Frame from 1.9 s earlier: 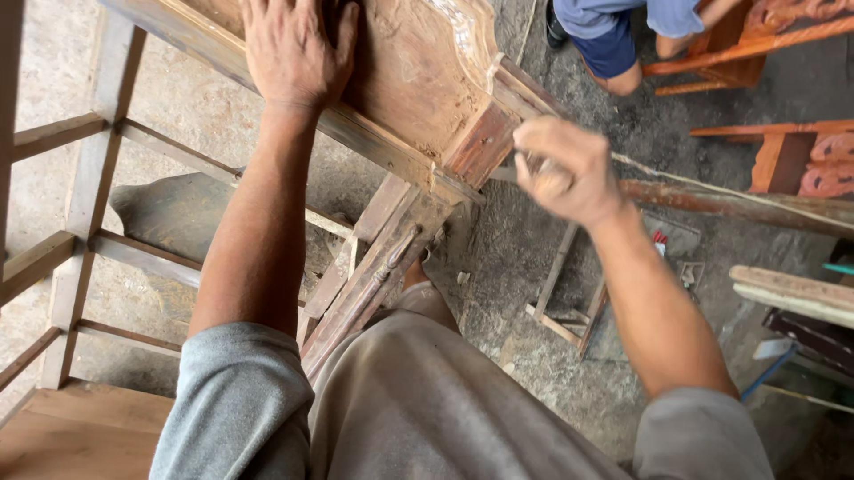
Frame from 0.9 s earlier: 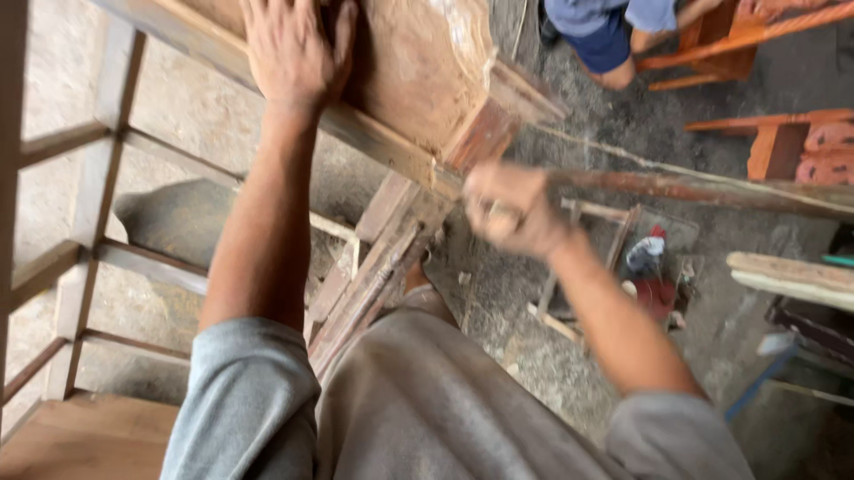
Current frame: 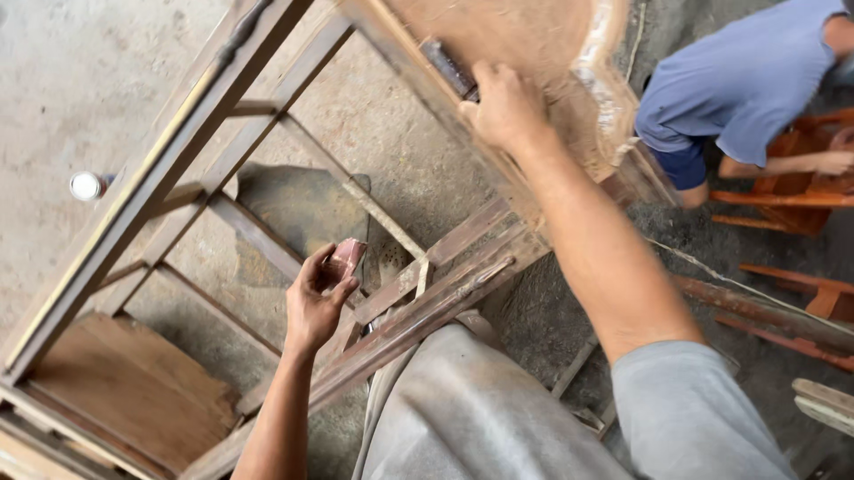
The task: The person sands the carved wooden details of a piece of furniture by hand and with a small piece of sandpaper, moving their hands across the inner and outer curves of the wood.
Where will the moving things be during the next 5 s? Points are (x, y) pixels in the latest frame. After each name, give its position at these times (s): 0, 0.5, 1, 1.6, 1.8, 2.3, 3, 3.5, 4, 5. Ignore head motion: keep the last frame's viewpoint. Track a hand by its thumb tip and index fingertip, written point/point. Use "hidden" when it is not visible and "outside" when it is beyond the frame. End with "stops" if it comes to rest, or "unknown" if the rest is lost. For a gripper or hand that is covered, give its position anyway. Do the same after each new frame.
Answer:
small reddish sandpaper piece: (346, 260) (416, 270) (586, 317) (601, 324) (583, 317) (586, 321) (619, 184) (600, 209) stops
left hand: (357, 278)/(332, 244) (430, 290)/(408, 268) (577, 326)/(578, 314) (596, 335)/(586, 320) (566, 327)/(560, 320) (569, 321)/(564, 309) (557, 122)/(572, 77) (540, 129)/(561, 76) (535, 160)/(566, 106) (524, 154)/(565, 109)
right hand: (459, 105)/(478, 74) (470, 257)/(453, 209) (593, 326)/(580, 312) (597, 336)/(598, 321) (573, 332)/(581, 318) (584, 345)/(565, 318) (614, 210)/(623, 164) (604, 233)/(607, 192) (609, 237)/(608, 191) (605, 244)/(600, 192)

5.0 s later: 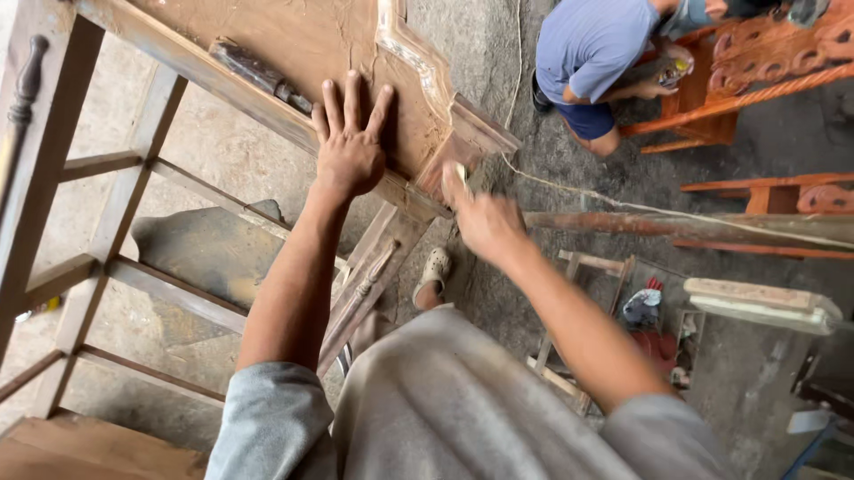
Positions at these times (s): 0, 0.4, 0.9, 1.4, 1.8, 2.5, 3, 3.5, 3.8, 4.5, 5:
small reddish sandpaper piece: (458, 179) (453, 195) (455, 145) (459, 197) (462, 189) (458, 190) (453, 149) (451, 198) (443, 197) (453, 169) (445, 190)
right hand: (472, 209)/(450, 159) (468, 228)/(447, 174) (450, 175)/(445, 127) (460, 219)/(448, 169) (464, 218)/(461, 173) (466, 219)/(456, 170) (455, 176)/(447, 127) (474, 219)/(439, 183) (464, 228)/(437, 188) (478, 205)/(454, 154) (476, 215)/(429, 178)

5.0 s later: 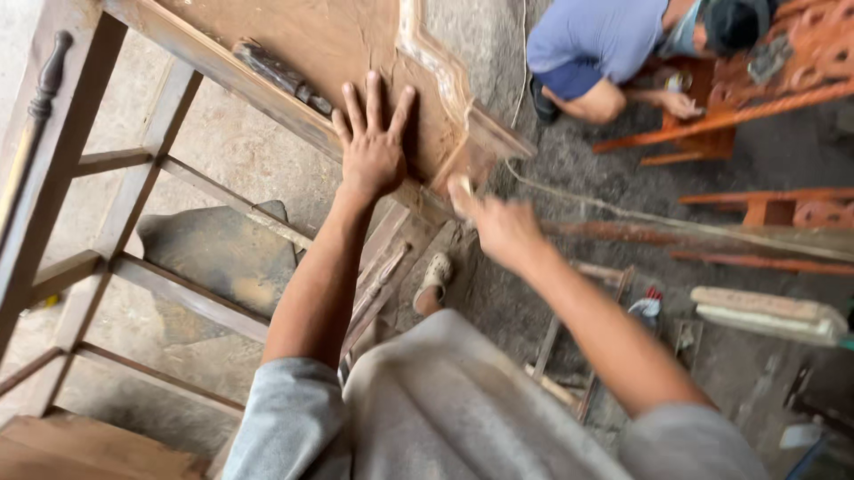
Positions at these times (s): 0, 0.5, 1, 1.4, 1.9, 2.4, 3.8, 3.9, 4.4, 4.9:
small reddish sandpaper piece: (462, 189) (432, 183) (457, 203) (488, 215) (425, 186) (458, 203) (508, 265) (480, 272) (448, 292) (492, 241)
left hand: (386, 136)/(410, 82) (390, 141)/(411, 87) (375, 148)/(409, 88) (382, 139)/(414, 81) (385, 147)/(414, 89) (388, 139)/(416, 86) (461, 263)/(470, 201) (482, 296)/(478, 249) (445, 293)/(461, 283) (493, 257)/(500, 228)
right hand: (490, 215)/(447, 177) (462, 194)/(426, 173) (486, 221)/(444, 192) (508, 222)/(471, 217) (451, 197)/(439, 194) (482, 217)/(449, 190) (521, 266)/(507, 263) (495, 281)/(481, 276) (461, 285)/(469, 282) (513, 220)/(519, 209)

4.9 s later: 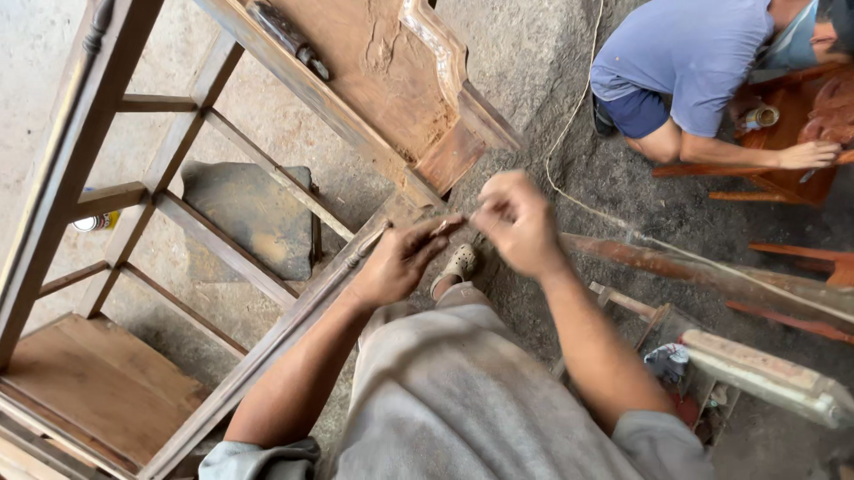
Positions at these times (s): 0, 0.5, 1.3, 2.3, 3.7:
small reddish sandpaper piece: (447, 228) (439, 139) (425, 180) (431, 160) (463, 154)
left hand: (444, 245)/(459, 217) (448, 169)/(460, 136) (433, 205)/(447, 171) (440, 192)/(457, 164) (465, 185)/(478, 157)
right hand: (478, 212)/(484, 201) (470, 93)/(475, 82) (464, 103)/(466, 102) (459, 105)/(465, 100) (470, 97)/(471, 96)

